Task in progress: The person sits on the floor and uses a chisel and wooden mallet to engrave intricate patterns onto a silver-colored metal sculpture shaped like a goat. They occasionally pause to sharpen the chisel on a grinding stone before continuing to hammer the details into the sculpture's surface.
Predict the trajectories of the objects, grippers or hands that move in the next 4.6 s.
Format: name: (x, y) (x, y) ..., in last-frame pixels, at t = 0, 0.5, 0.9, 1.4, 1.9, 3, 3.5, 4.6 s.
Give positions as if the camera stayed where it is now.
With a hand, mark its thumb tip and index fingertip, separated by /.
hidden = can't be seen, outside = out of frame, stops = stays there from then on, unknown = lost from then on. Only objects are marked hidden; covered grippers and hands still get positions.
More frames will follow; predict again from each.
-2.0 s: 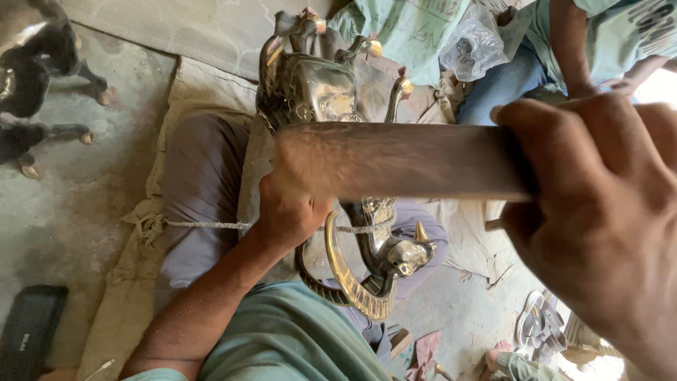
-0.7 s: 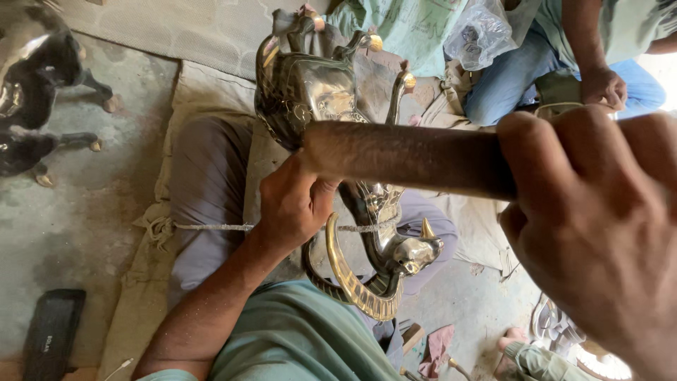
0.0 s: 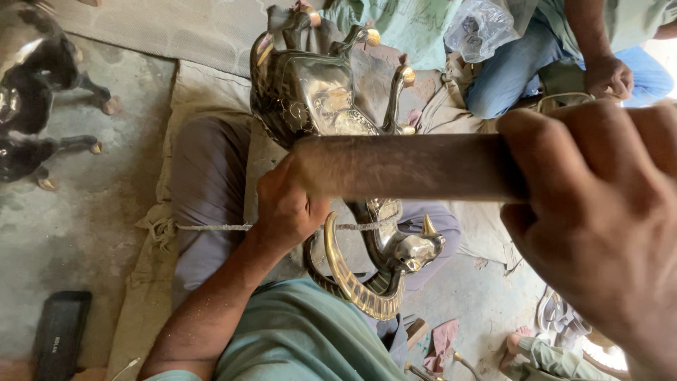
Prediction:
wooden mallet stick: (476, 167) (492, 201) (440, 263) (435, 260) (489, 184) (508, 90) (504, 134) (428, 132)
small engraving chisel: hidden (288, 178) (167, 188) (270, 117) (309, 127) hidden (252, 85) hidden
left hand: (327, 172)/(324, 161) (299, 173)/(283, 164) (191, 187)/(163, 174) (300, 136)/(267, 95) (324, 134)/(318, 95) (326, 138)/(319, 112) (295, 104)/(275, 81) (291, 140)/(293, 128)
right hand: (514, 173)/(520, 132) (527, 199)/(529, 184) (428, 262)/(438, 257) (416, 256)/(428, 256) (470, 199)/(502, 167) (496, 108)/(517, 63) (530, 126)/(534, 104) (484, 128)/(487, 102)

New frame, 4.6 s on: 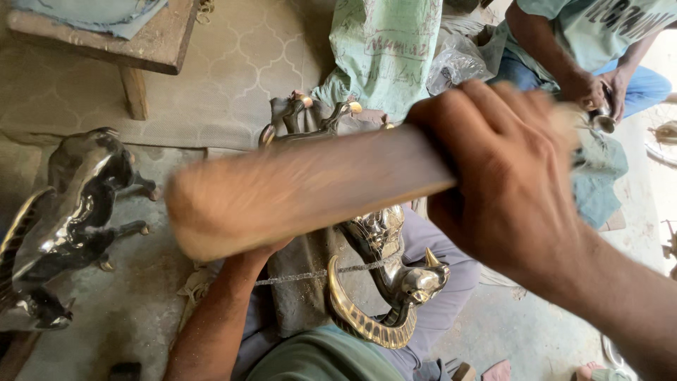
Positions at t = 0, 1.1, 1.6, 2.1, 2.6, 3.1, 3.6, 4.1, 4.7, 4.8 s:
wooden mallet stick: (402, 164) (434, 164) (443, 157) (443, 153) (465, 158) (450, 152) (471, 185) (489, 178) (463, 198) (483, 196)
small engraving chisel: hidden hidden hidden hidden hidden (312, 187) (318, 179) (325, 171) hidden hidden
left hand: (306, 187)/(306, 177) (309, 193)/(299, 172) (312, 190)/(306, 179) (318, 189)/(308, 172) (327, 190)/(317, 170) (325, 195)/(317, 175) (320, 199)/(316, 175) (331, 189)/(327, 169) (315, 200)/(314, 192) (313, 201)/(314, 194)
right hand: (446, 153)/(439, 135) (455, 145)/(457, 131) (475, 147)/(471, 129) (458, 148)/(464, 125) (465, 156)/(462, 124) (464, 163)/(465, 122) (486, 160)/(479, 153) (500, 184)/(505, 172) (471, 189)/(476, 164) (469, 181)/(473, 160)

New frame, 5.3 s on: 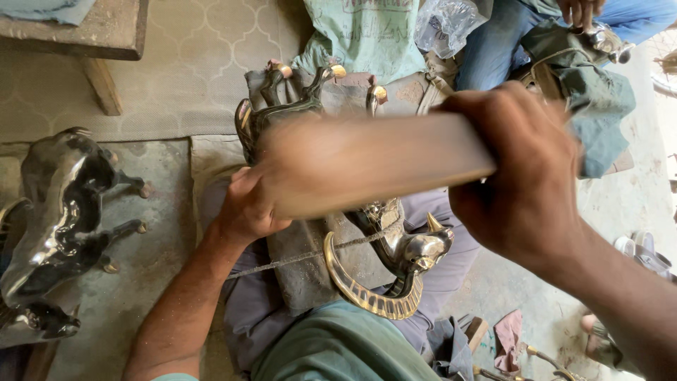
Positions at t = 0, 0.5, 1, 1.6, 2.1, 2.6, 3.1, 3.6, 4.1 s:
wooden mallet stick: (439, 148) (445, 154) (445, 175) (479, 179) (474, 253) (502, 208) (387, 135) (300, 152) (352, 138)
small engraving chisel: hidden hidden hidden hidden (207, 228) (257, 153) hidden hidden hidden
left hand: (306, 186)/(296, 173) (303, 186)/(300, 171) (310, 202)/(302, 174) (290, 185)/(288, 180) (231, 224)/(211, 212) (286, 157)/(254, 142) (285, 170)/(270, 167) (283, 174)/(271, 172) (284, 173)/(274, 174)
right hand: (454, 143)/(452, 110) (446, 134)/(444, 110) (455, 141)/(447, 128) (490, 189)/(488, 163) (449, 255)/(458, 256) (472, 228)/(486, 210) (371, 121)/(339, 83) (366, 112)/(346, 93) (394, 111)/(378, 106)

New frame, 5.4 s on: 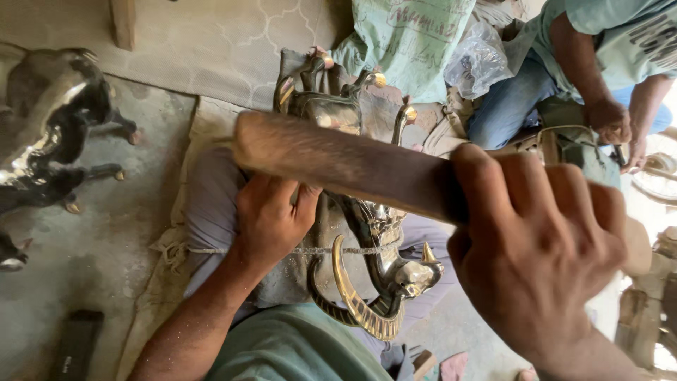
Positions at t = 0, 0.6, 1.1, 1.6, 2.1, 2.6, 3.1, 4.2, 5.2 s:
wooden mallet stick: (434, 188) (493, 245) (514, 194) (492, 198) (503, 213) (494, 216) (497, 230) (512, 219) (461, 240)
small engraving chisel: hidden (307, 143) (334, 171) (341, 172) (349, 173) (356, 175) (348, 188) hidden (330, 188)
left hand: (311, 179)/(305, 177) (327, 152)/(309, 106) (350, 172)/(335, 149) (331, 176)/(337, 164) (346, 185)/(341, 157) (367, 184)/(361, 152) (359, 191)/(374, 177) (346, 196)/(338, 176) (343, 197)/(335, 184)
right hand: (469, 181)/(474, 162) (460, 261)/(478, 254) (527, 207)/(552, 175) (533, 195)/(538, 162) (525, 208)/(530, 186) (509, 227)/(512, 205) (504, 213)/(515, 211) (539, 209)/(540, 197) (492, 197)/(516, 187)

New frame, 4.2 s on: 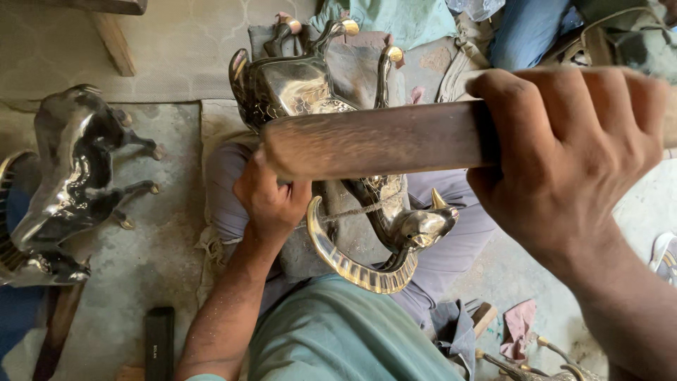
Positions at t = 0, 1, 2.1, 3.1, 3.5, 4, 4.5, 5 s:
wooden mallet stick: (471, 133) (399, 170) (419, 161) (431, 163) (418, 205) (465, 151) (484, 191) (513, 142)
small engraving chisel: hidden (298, 156) (298, 161) (302, 167) (301, 173) (247, 153) (303, 104) (352, 136)
left hand: (309, 159)/(291, 140) (315, 163)/(301, 151) (321, 160)/(300, 150) (330, 166)/(308, 150) (323, 168)/(302, 157) (271, 150)/(248, 135) (317, 121)/(304, 83) (342, 142)/(357, 111)
right hand: (501, 113)/(491, 96) (425, 112)/(433, 90) (419, 124)/(436, 95) (415, 133)/(436, 110) (426, 140)/(447, 120) (489, 143)/(506, 113) (459, 217)/(472, 196) (482, 162)/(504, 139)

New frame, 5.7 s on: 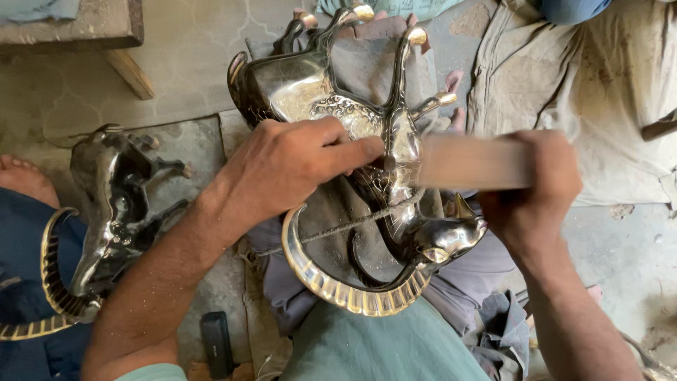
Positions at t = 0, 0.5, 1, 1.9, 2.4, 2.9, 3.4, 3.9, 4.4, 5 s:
wooden mallet stick: (502, 162) (525, 228) (508, 230) (284, 156) (276, 153) (489, 71) (344, 77) (294, 144) (468, 75) (466, 99)
small engraving chisel: (385, 162) (186, 178) (219, 145) hidden hidden (249, 125) (254, 127) (260, 129) (266, 131) (258, 127)
left hand: (338, 147)/(377, 139) (208, 173)/(185, 161) (248, 147)/(220, 134) (279, 150)/(274, 159) (293, 151)/(276, 150) (274, 133)/(241, 117) (272, 145)/(255, 135) (281, 149)/(272, 149) (289, 136)/(259, 124) (291, 129)/(270, 123)
right hand: (496, 150)/(513, 136) (497, 228)/(515, 228) (481, 225)/(494, 224) (306, 114)/(270, 79) (302, 114)/(257, 92) (524, 68)/(509, 28) (394, 61)/(354, 32) (320, 84)/(282, 71) (524, 87)/(500, 53) (517, 106)/(501, 73)

